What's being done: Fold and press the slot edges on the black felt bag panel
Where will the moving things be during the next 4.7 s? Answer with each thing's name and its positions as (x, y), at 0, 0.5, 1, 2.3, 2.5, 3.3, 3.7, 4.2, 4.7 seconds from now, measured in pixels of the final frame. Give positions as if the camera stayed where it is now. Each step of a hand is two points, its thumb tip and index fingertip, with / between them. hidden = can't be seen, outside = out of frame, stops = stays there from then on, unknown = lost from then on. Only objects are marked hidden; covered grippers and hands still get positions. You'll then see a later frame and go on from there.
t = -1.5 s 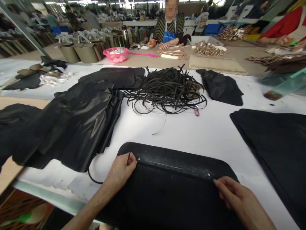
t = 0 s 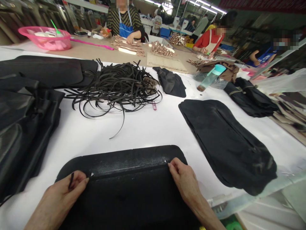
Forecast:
thin black strip: (129, 171) (131, 173) (131, 173) (134, 175) (136, 178) hidden hidden hidden hidden
thin black strip: hidden outside outside outside outside (136, 178) (135, 163) stops
right hand: (170, 163)/(174, 172) (169, 164)/(173, 173) (172, 163)/(174, 162) unknown

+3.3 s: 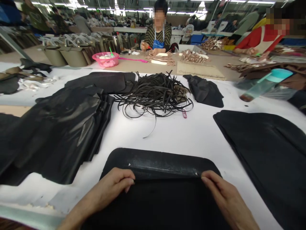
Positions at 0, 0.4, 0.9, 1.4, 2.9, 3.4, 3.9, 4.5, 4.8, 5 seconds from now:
thin black strip: (167, 179) (164, 165) (163, 165) (163, 164) (166, 165) stops
left hand: (132, 180)/(129, 191) (130, 159)/(128, 163) (126, 160)/(125, 165) (125, 160)/(125, 164) (121, 172)/(136, 162) (118, 173)/(136, 163) stops
right hand: (202, 177)/(201, 182) (199, 170)/(198, 172) (196, 168)/(198, 173) (196, 166)/(198, 173) (198, 167)/(198, 173) (201, 168)/(203, 173) (201, 169)/(201, 173) (199, 167)/(202, 173) stops

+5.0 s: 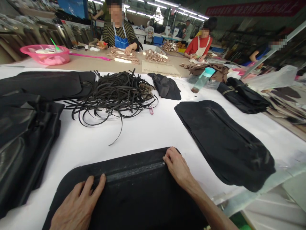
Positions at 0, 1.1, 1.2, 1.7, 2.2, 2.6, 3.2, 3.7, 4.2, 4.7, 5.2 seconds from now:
black felt bag panel with slot: (136, 197) (136, 197) (136, 197) (136, 197) (136, 197) (136, 197) (130, 201) (130, 205) (133, 207) (132, 203) (131, 205)
thin black strip: (135, 166) (132, 167) (131, 168) (128, 170) (128, 170) (128, 170) hidden hidden hidden hidden hidden
left hand: (78, 199)/(103, 178) (79, 197)/(99, 176) (78, 195)/(95, 176) (114, 188)/(128, 170) (123, 184)/(129, 167) (77, 204)/(94, 179) (118, 217)/(135, 198) (119, 214)/(136, 196) (144, 180)/(150, 175) (142, 179)/(145, 180) (88, 193)/(97, 191)
right hand: (167, 156)/(167, 161) (167, 156)/(168, 159) (167, 156)/(168, 158) (142, 176)/(132, 168) (158, 173)/(147, 166) (172, 169)/(160, 161) (139, 160)/(135, 156) (143, 148)/(142, 153) (140, 156)/(145, 161) (160, 173)/(151, 170) (160, 173)/(157, 180)

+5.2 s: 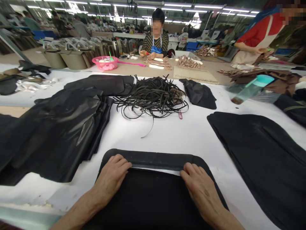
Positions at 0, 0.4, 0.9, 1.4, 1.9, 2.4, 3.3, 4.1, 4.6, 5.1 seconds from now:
left hand: (126, 168)/(132, 170) (125, 169)/(131, 166) (142, 171)/(147, 173) (143, 175)/(148, 176) (145, 181)/(152, 177) (146, 182)/(157, 174) (145, 183)/(156, 174) (142, 184)/(148, 174) (124, 184)/(132, 175) (110, 180)/(121, 172)
right hand: (187, 177)/(183, 182) (160, 173)/(157, 175) (156, 171)/(152, 174) (156, 175)/(152, 175) (159, 180)/(154, 175) (172, 184)/(166, 177) (201, 186)/(190, 175) (160, 180)/(150, 176) (158, 180)/(149, 174) (161, 182)/(150, 172)

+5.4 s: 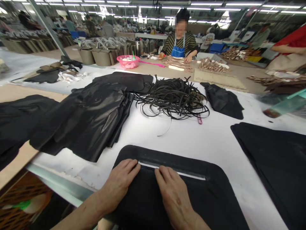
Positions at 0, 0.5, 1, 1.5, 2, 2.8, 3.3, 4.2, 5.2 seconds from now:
black felt bag panel with slot: (169, 194) (168, 194) (169, 191) stops
left hand: (128, 172)/(141, 166) (129, 173)/(144, 166) (134, 159)/(142, 161) (138, 158)/(144, 161) (141, 158)/(144, 161) (142, 155)/(143, 159) (142, 154)/(143, 158) (152, 170)/(163, 159) (158, 172)/(169, 165)
right hand: (164, 179)/(155, 169) (171, 182)/(161, 172) (163, 169)/(157, 170) (152, 164)/(148, 164) (152, 162)/(151, 163) (173, 163)/(172, 168) (174, 161)/(173, 165) (176, 159)/(173, 163) (184, 167)/(178, 158)

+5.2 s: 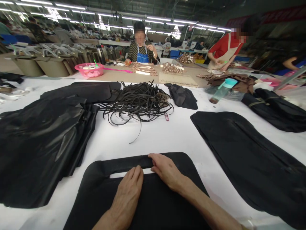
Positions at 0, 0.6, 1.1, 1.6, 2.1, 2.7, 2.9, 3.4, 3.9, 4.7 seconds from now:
left hand: (132, 182)/(143, 170) (134, 181)/(143, 168) (145, 177)/(157, 165) (147, 173)/(165, 165) (147, 173)/(164, 164) (158, 174)/(169, 165) (154, 175)/(165, 165) (166, 178)/(174, 165) (132, 200)/(139, 187) (116, 196)/(124, 180)
right hand: (156, 167)/(149, 161) (169, 162)/(169, 167) (170, 160)/(169, 164) (179, 163)/(178, 163) (177, 165)/(176, 165) (177, 165)/(177, 163) (177, 165)/(177, 163) (178, 163)/(178, 163) (184, 160)/(179, 162) (118, 167)/(118, 171)

